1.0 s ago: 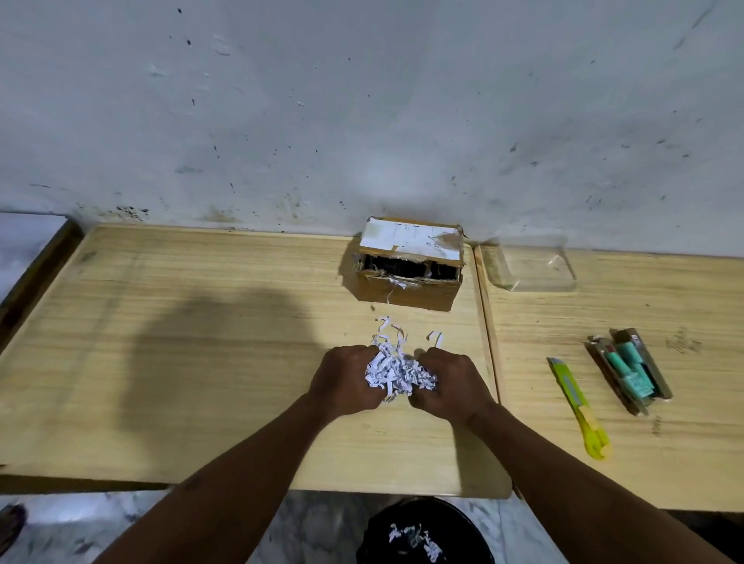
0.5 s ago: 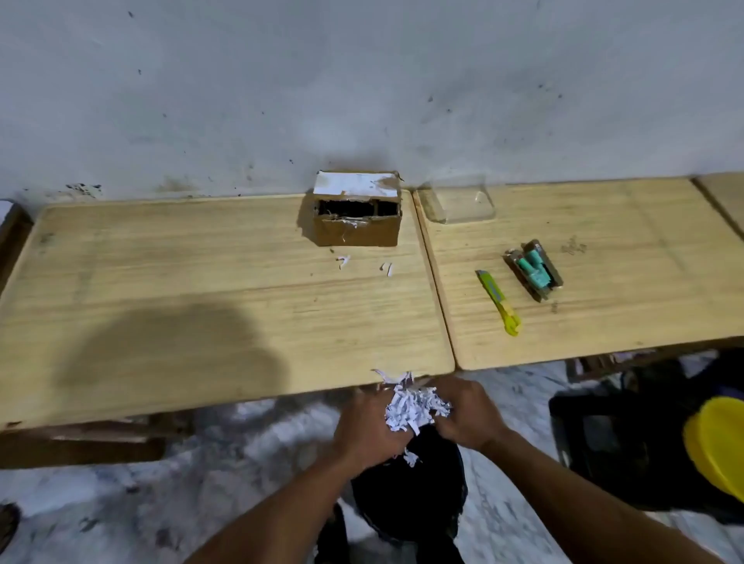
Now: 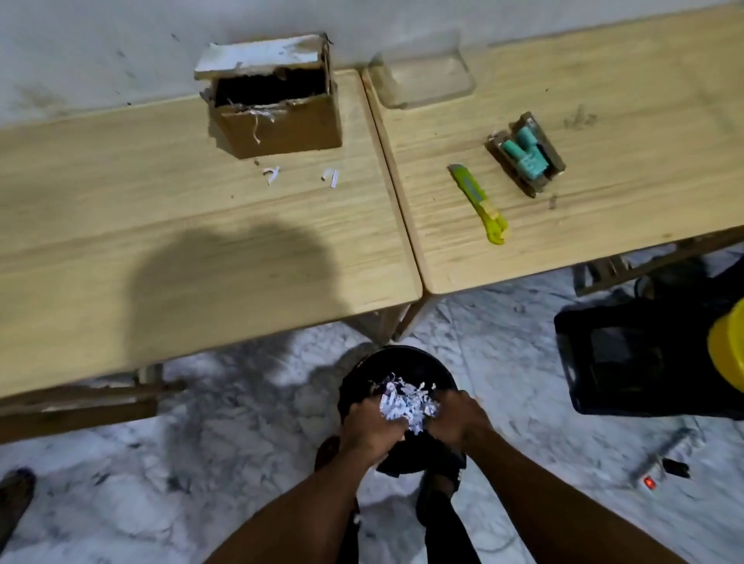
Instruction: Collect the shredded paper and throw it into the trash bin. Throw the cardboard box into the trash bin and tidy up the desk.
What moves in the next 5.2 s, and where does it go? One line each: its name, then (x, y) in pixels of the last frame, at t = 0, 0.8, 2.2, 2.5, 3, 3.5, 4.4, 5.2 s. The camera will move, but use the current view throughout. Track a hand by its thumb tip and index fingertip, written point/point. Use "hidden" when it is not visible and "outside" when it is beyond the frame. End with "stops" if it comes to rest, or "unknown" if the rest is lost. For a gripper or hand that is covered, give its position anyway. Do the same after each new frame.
bunch of shredded white paper: (407, 402) (395, 385) stops
left hand: (409, 416)/(395, 404) (394, 393)/(380, 396) (249, 213)/(224, 185) (243, 207)/(218, 177) (242, 207)/(219, 178) (305, 285)/(285, 253) (359, 315)/(337, 278) (179, 57)/(173, 78)
right hand: (422, 418)/(425, 405) (424, 414)/(436, 394) (300, 199)/(327, 159) (254, 195)/(289, 158) (288, 187)/(282, 187) (354, 317)/(344, 318) (436, 393)/(420, 384) (292, 37)/(329, 36)

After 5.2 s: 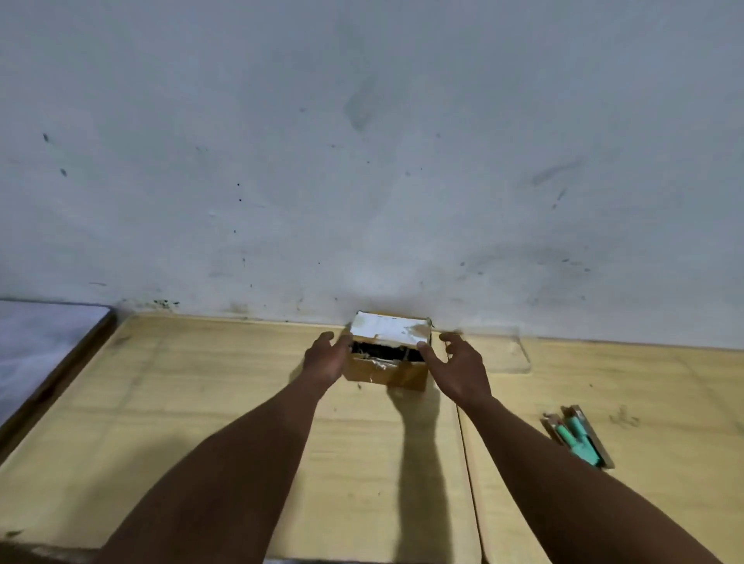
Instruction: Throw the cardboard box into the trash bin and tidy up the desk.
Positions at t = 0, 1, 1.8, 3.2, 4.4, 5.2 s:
brown cardboard box with white label: (387, 351) (397, 350) outside outside hidden hidden
small cardboard pack of teal items: (578, 440) (578, 440) (578, 440) (578, 440) (570, 422) (505, 336)
left hand: (348, 332)/(334, 334) (379, 339)/(367, 333) outside outside (445, 413)/(426, 386) (467, 338)/(461, 333)
right hand: (421, 343)/(439, 337) (405, 342)/(434, 329) outside outside (547, 435)/(574, 413) (505, 354)/(495, 322)

